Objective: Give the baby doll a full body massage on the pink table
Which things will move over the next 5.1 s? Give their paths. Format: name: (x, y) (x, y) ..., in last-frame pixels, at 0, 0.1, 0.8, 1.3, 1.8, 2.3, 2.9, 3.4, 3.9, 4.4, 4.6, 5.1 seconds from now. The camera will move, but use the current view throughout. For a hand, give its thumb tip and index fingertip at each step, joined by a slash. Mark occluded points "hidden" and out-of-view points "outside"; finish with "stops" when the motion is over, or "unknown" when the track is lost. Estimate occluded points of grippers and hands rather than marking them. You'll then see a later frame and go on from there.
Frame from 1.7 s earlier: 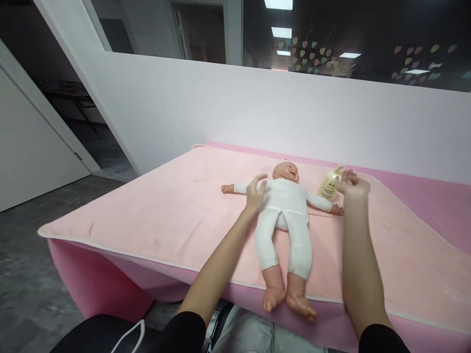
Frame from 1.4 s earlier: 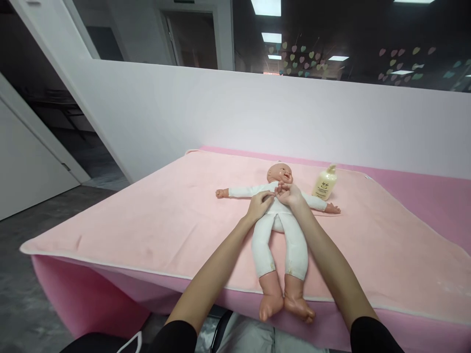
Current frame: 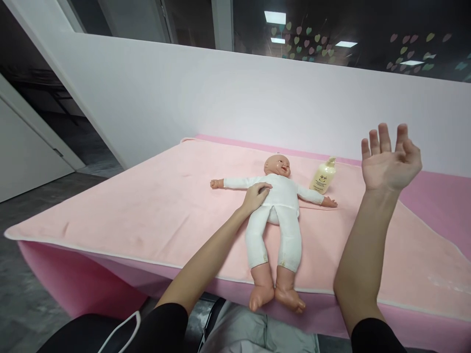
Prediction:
left hand: (267, 190)/(273, 188) (267, 190)/(273, 189) (277, 163)/(276, 156) (269, 161)/(274, 156) (269, 163)/(275, 157) (275, 161)/(276, 156) (273, 160)/(274, 154) (274, 159)/(275, 154) (278, 164)/(275, 154) (274, 175)/(270, 155) stops
right hand: (403, 143)/(406, 130) (398, 137)/(398, 122) (277, 173)/(281, 162) (283, 166)/(284, 158) (278, 163)/(281, 158) (280, 162)/(282, 159) (281, 161)/(281, 158) (281, 161)/(282, 158) (280, 164)/(282, 159) (277, 173)/(283, 160) stops

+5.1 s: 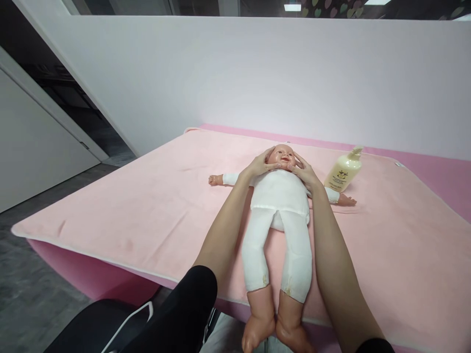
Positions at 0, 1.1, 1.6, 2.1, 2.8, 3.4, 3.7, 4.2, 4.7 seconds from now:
left hand: (282, 166)/(278, 147) (281, 161)/(277, 147) (287, 168)/(277, 146) (280, 161)/(279, 147) (344, 142)/(349, 141) (344, 142)/(350, 144) (301, 223)/(312, 226) (295, 209)/(299, 197) (274, 194)/(274, 180)
right hand: (287, 165)/(292, 151) (291, 165)/(293, 152) (286, 164)/(293, 151) (293, 167)/(294, 153) (385, 138)/(410, 106) (362, 153)/(361, 136) (375, 150)/(376, 125) (347, 141)/(339, 117) (265, 206)/(256, 199)

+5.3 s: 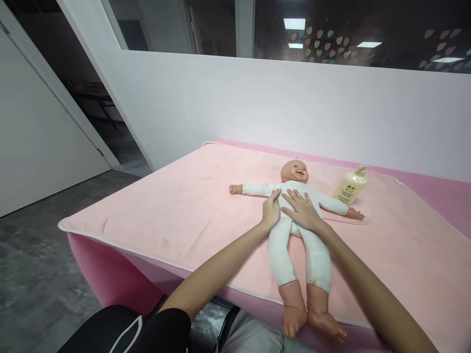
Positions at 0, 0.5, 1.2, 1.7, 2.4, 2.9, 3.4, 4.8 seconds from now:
left hand: (276, 198)/(282, 189) (299, 216)/(312, 217) (283, 197)/(281, 188) (275, 201)/(285, 188) (307, 221)/(314, 215) (297, 205)/(294, 192) (285, 198)/(284, 189) (282, 198)/(286, 191)
right hand: (282, 208)/(282, 195) (311, 204)/(313, 197) (297, 215)/(286, 210) (290, 208)/(290, 196) (315, 203)/(311, 195) (314, 203)/(311, 195) (314, 203)/(311, 195) (309, 202)/(311, 194)

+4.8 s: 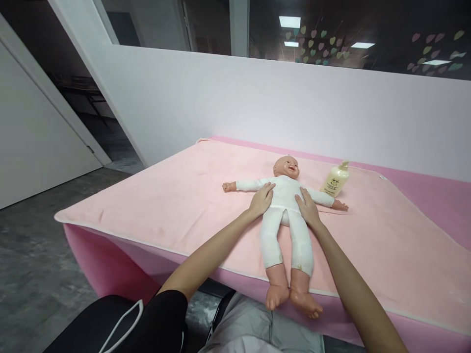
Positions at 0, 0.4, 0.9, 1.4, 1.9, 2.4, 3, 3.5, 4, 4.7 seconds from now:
left hand: (272, 191)/(276, 185) (272, 192)/(276, 185) (261, 187)/(263, 184) (253, 185)/(255, 185) (284, 197)/(289, 189) (246, 182)/(238, 176) (264, 187)/(266, 188) (253, 185)/(259, 185) (255, 185)/(253, 180) (247, 177)/(250, 176)
right hand: (296, 195)/(300, 188) (296, 196)/(298, 189) (311, 200)/(312, 198) (320, 196)/(322, 198) (293, 196)/(290, 187) (327, 198)/(328, 195) (313, 200)/(312, 195) (324, 195)/(319, 194) (327, 194)/(326, 193) (333, 193)/(330, 189)

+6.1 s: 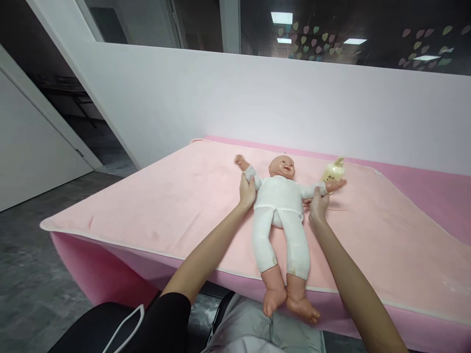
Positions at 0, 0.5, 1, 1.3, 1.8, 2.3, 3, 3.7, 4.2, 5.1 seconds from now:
left hand: (253, 177)/(252, 176) (267, 187)/(269, 177) (262, 183)/(262, 174) (249, 175)/(248, 172) (265, 185)/(268, 177) (266, 186)/(267, 175) (250, 174)/(248, 173) (240, 177)/(241, 177) unknown
right hand: (317, 188)/(317, 189) (298, 193)/(302, 185) (299, 191)/(304, 184) (316, 188)/(319, 187) (301, 194)/(306, 187) (295, 194)/(298, 186) (318, 187)/(322, 189) (323, 191)/(324, 192) (338, 199)/(342, 196) (303, 198)/(298, 196)

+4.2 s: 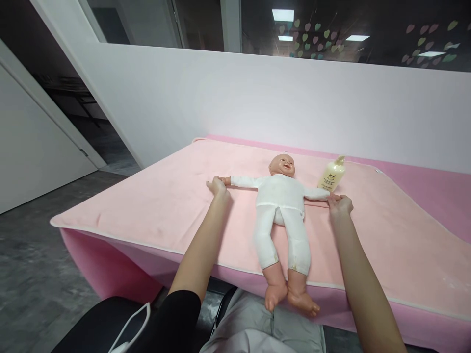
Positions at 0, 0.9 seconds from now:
right hand: (339, 197)/(343, 195) (304, 196)/(299, 194)

